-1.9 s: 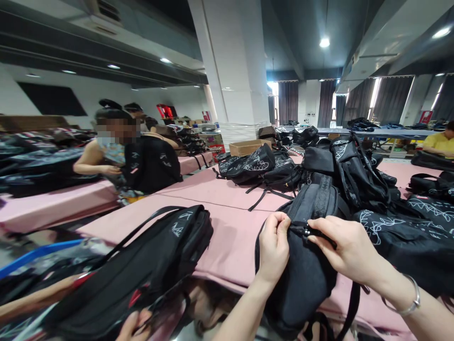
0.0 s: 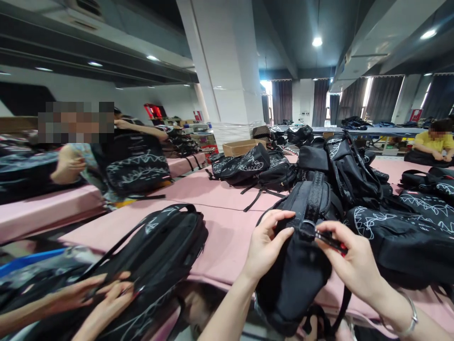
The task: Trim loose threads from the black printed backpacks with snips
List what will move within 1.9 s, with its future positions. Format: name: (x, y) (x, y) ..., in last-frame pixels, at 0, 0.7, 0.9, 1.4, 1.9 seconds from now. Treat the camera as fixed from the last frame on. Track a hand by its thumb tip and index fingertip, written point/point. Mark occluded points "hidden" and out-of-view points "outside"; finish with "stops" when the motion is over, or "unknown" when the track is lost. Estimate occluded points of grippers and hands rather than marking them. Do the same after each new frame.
black backpack with white scribble print: (298, 254) (298, 254) (298, 253) (294, 248) (291, 247)
thread snips with red ribbon: (328, 239) (330, 240) (330, 233) (313, 230) (309, 229)
left hand: (292, 229)/(294, 217) (294, 227)/(296, 220) (294, 224)/(294, 224) (283, 215)/(280, 221) (278, 216)/(281, 202)
right hand: (322, 245)/(316, 237) (324, 247)/(321, 237) (328, 240)/(325, 230) (319, 240)/(318, 235) (312, 237)/(311, 233)

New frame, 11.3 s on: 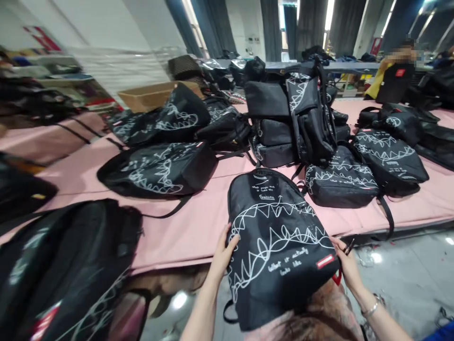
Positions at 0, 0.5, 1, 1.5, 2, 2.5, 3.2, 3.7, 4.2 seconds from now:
black backpack with white scribble print: (277, 246) (277, 236) (275, 236) (274, 236) (274, 235) stops
thread snips with red ribbon: (348, 248) (355, 277) (348, 283) (349, 278) (347, 273) (353, 262) (348, 257) (348, 259) (345, 259)
left hand: (231, 236)/(227, 228) (296, 241)/(298, 235) (334, 251)/(332, 256) (334, 251)/(331, 258) (332, 246)/(331, 254) (305, 251)/(308, 236) (312, 270)/(316, 271) stops
right hand: (333, 246)/(327, 239) (351, 280)/(350, 282) (347, 286)/(348, 292) (341, 276)/(343, 279) (344, 275)/(346, 281) (355, 266)/(351, 260) (349, 261)/(344, 257) stops

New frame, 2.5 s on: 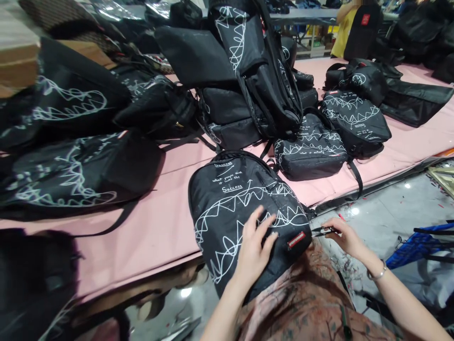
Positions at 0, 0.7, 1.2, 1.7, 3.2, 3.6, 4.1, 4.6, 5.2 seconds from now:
thread snips with red ribbon: (324, 230) (318, 228) (319, 229) (316, 230) (303, 240) (307, 255) (303, 261) (323, 224) (317, 225)
left hand: (274, 233)/(275, 218) (282, 250)/(286, 250) (280, 251)/(285, 251) (279, 252)/(284, 252) (278, 253)/(283, 254) (278, 252)/(282, 253) (281, 256)/(286, 255) (306, 291)/(315, 285) (313, 283)/(317, 291)
right hand: (326, 233)/(322, 229) (319, 231)/(314, 228) (320, 232)/(316, 229) (318, 233)/(313, 230) (304, 243)/(299, 241) (308, 262)/(307, 256) (302, 265)/(301, 263) (322, 228)/(322, 225) (316, 230)/(320, 225)

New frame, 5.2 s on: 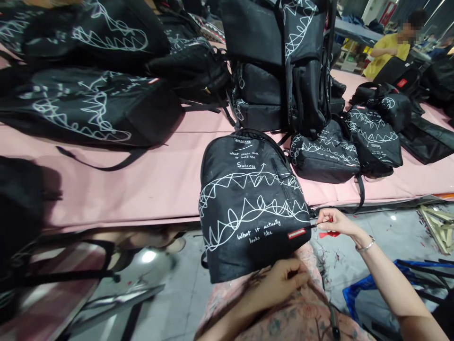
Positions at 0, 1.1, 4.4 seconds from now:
thread snips with red ribbon: (319, 224) (318, 220) (307, 224)
right hand: (318, 228)/(321, 225) (317, 227)/(320, 223) (305, 231)/(309, 228)

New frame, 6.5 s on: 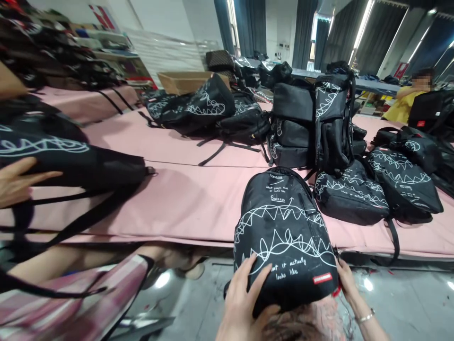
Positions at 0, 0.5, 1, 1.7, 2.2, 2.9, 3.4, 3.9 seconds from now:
thread snips with red ribbon: (338, 257) (360, 252) (282, 298) (284, 269) (314, 248) (286, 266) stops
left hand: (268, 303)/(272, 269) (265, 294)/(244, 268) (258, 330)/(254, 339) (237, 303)/(237, 276) (263, 286)/(253, 267) (268, 287)/(258, 267) (269, 287)/(261, 268) (272, 289)/(266, 270)
right hand: (333, 258)/(332, 264) (338, 253)/(350, 246) (287, 308)/(271, 306) (274, 280)/(274, 271) (314, 242)/(314, 237) (296, 263)/(289, 258) (292, 264)/(286, 261) (284, 267)/(279, 262)

